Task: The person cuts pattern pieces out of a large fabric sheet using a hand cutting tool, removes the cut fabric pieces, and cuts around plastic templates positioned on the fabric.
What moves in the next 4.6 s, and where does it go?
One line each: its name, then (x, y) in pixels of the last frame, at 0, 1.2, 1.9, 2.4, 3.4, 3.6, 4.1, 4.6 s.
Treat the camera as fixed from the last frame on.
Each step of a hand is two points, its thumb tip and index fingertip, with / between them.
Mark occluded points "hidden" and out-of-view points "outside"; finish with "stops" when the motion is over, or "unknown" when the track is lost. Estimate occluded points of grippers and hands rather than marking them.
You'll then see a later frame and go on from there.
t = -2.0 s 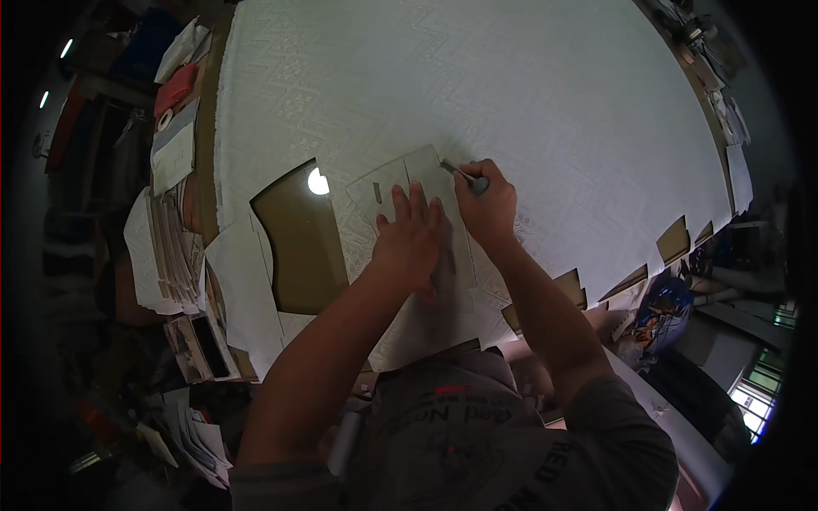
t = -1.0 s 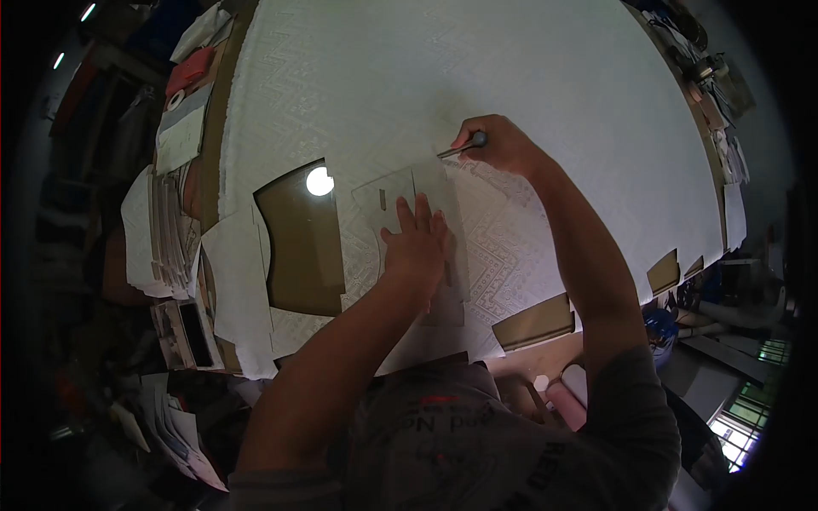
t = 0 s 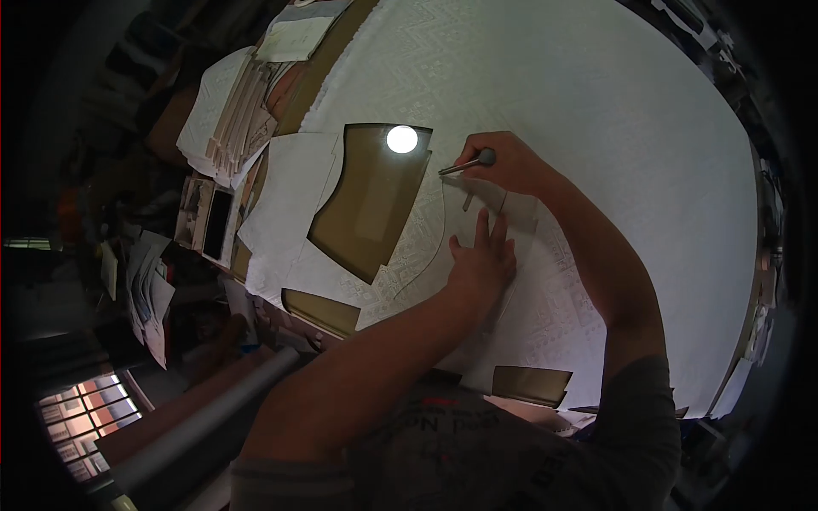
gray utility knife: (467, 164) (432, 230) (549, 239) (525, 361) (596, 334) (597, 328) (601, 335) (593, 366)
clear plastic template: (481, 263) (481, 263) (481, 263) (473, 263) (578, 279) (577, 272) (563, 284) (573, 269)
white fabric pattern piece: hidden hidden hidden hidden (466, 295) (466, 295) (455, 267) (284, 209)
left hand: (490, 274)/(505, 243) (494, 278)/(507, 248) (504, 271)/(508, 236) (443, 318)/(475, 256) (477, 298)/(457, 244) (480, 286)/(452, 236) (446, 257)/(424, 240) (347, 250)/(325, 209)
right hand: (468, 175)/(465, 166) (443, 239)/(434, 233) (548, 245)/(543, 226) (511, 367)/(521, 349) (548, 348)/(579, 335) (548, 345)/(576, 331) (561, 338)/(586, 330) (567, 359)/(590, 353)

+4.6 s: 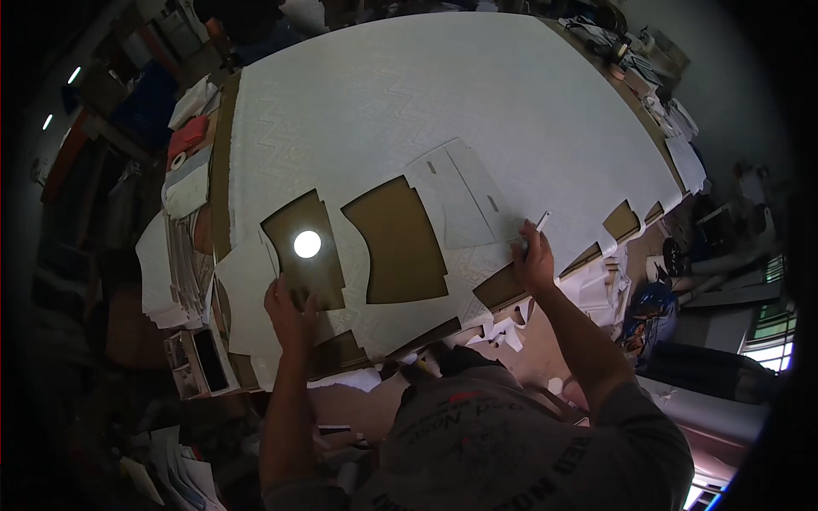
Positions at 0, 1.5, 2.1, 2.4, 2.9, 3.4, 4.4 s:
gray utility knife: (536, 233) (549, 217) (560, 216) (562, 211) (558, 220) (528, 204) (528, 204)
left hand: (313, 298)/(280, 276) (691, 216)/(678, 197) (630, 261)/(626, 235) (636, 248)/(632, 226) (451, 198)/(439, 171) (459, 200)/(445, 169) (461, 206)/(442, 169)
right hand: (516, 246)/(524, 227) (536, 226)/(535, 221) (556, 250)/(554, 239) (542, 248)/(540, 234) (543, 245)/(547, 225) (515, 238)/(519, 215) (515, 237)/(518, 214)

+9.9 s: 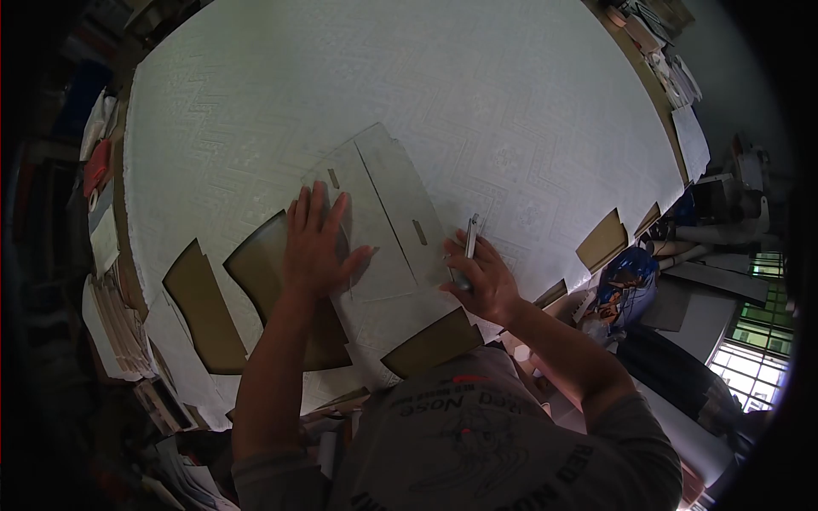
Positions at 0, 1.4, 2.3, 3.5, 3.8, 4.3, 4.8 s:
left hand: (368, 248)/(343, 196) (367, 248)/(342, 196) (371, 249)/(343, 196) (371, 249)/(343, 195) (369, 248)/(343, 195) (399, 254)/(372, 193) (401, 276)/(386, 180)

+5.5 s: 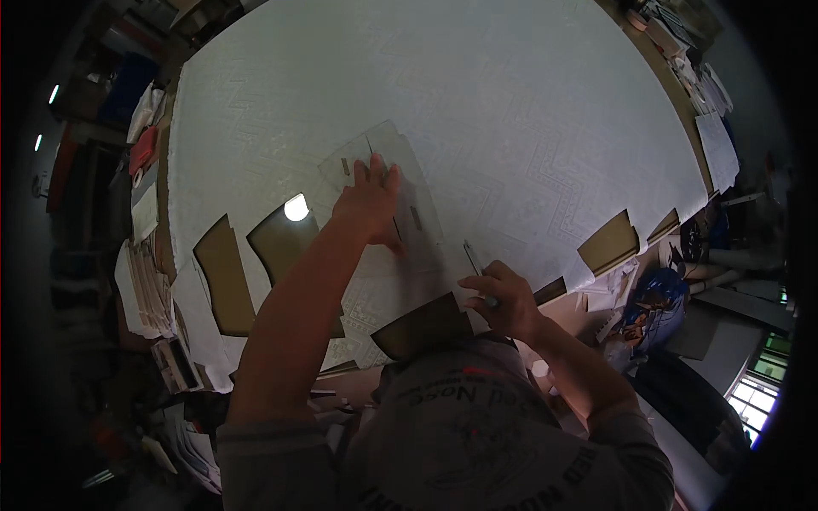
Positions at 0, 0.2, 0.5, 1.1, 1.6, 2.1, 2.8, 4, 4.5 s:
gray utility knife: (478, 271) (475, 270) (468, 267) (460, 266) (363, 291) (462, 282) (455, 273) (468, 231) (467, 236)
right hand: (469, 299)/(466, 280) (470, 282)/(465, 270) (464, 275)/(462, 266) (457, 275)/(453, 268) (374, 303)/(368, 291) (456, 281)/(463, 275) (446, 272)/(455, 267) (467, 241)/(463, 234) (463, 244)/(461, 238)

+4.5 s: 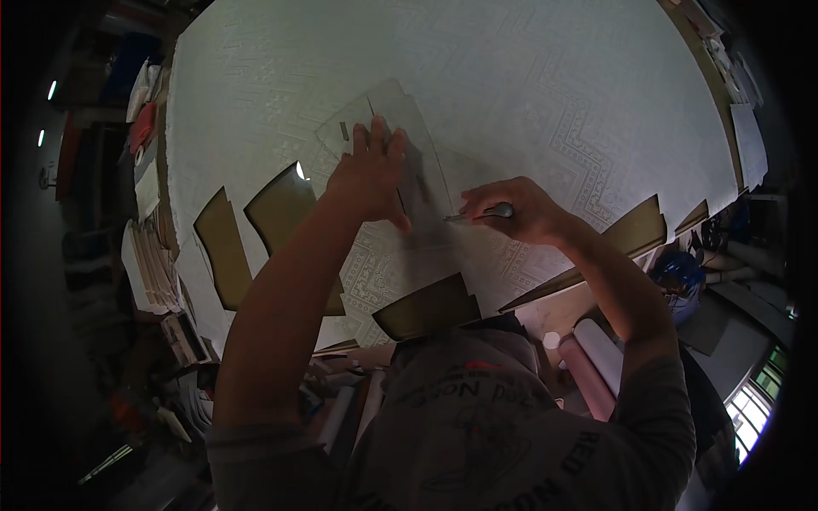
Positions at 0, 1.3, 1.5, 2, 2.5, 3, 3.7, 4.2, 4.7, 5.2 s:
gray utility knife: (479, 213) (451, 164) (448, 154) (427, 101) (423, 72) (434, 95) (408, 79) (403, 56) (315, 107) (306, 106)
left hand: (398, 228)/(393, 130) (402, 229)/(393, 130) (401, 230)/(392, 132) (401, 229)/(394, 132) (401, 225)/(393, 133) (401, 226)/(393, 133) (400, 227)/(394, 132) (398, 229)/(394, 133) (409, 165)/(402, 136) (407, 169)/(399, 135)
right hand: (474, 222)/(472, 216) (440, 166)/(452, 160) (435, 151)/(447, 146) (416, 102)/(426, 97) (421, 81)/(421, 74) (429, 97)/(432, 91) (395, 80)/(407, 76) (405, 67)/(403, 61) (320, 115)/(318, 108) (314, 114)/(308, 111)

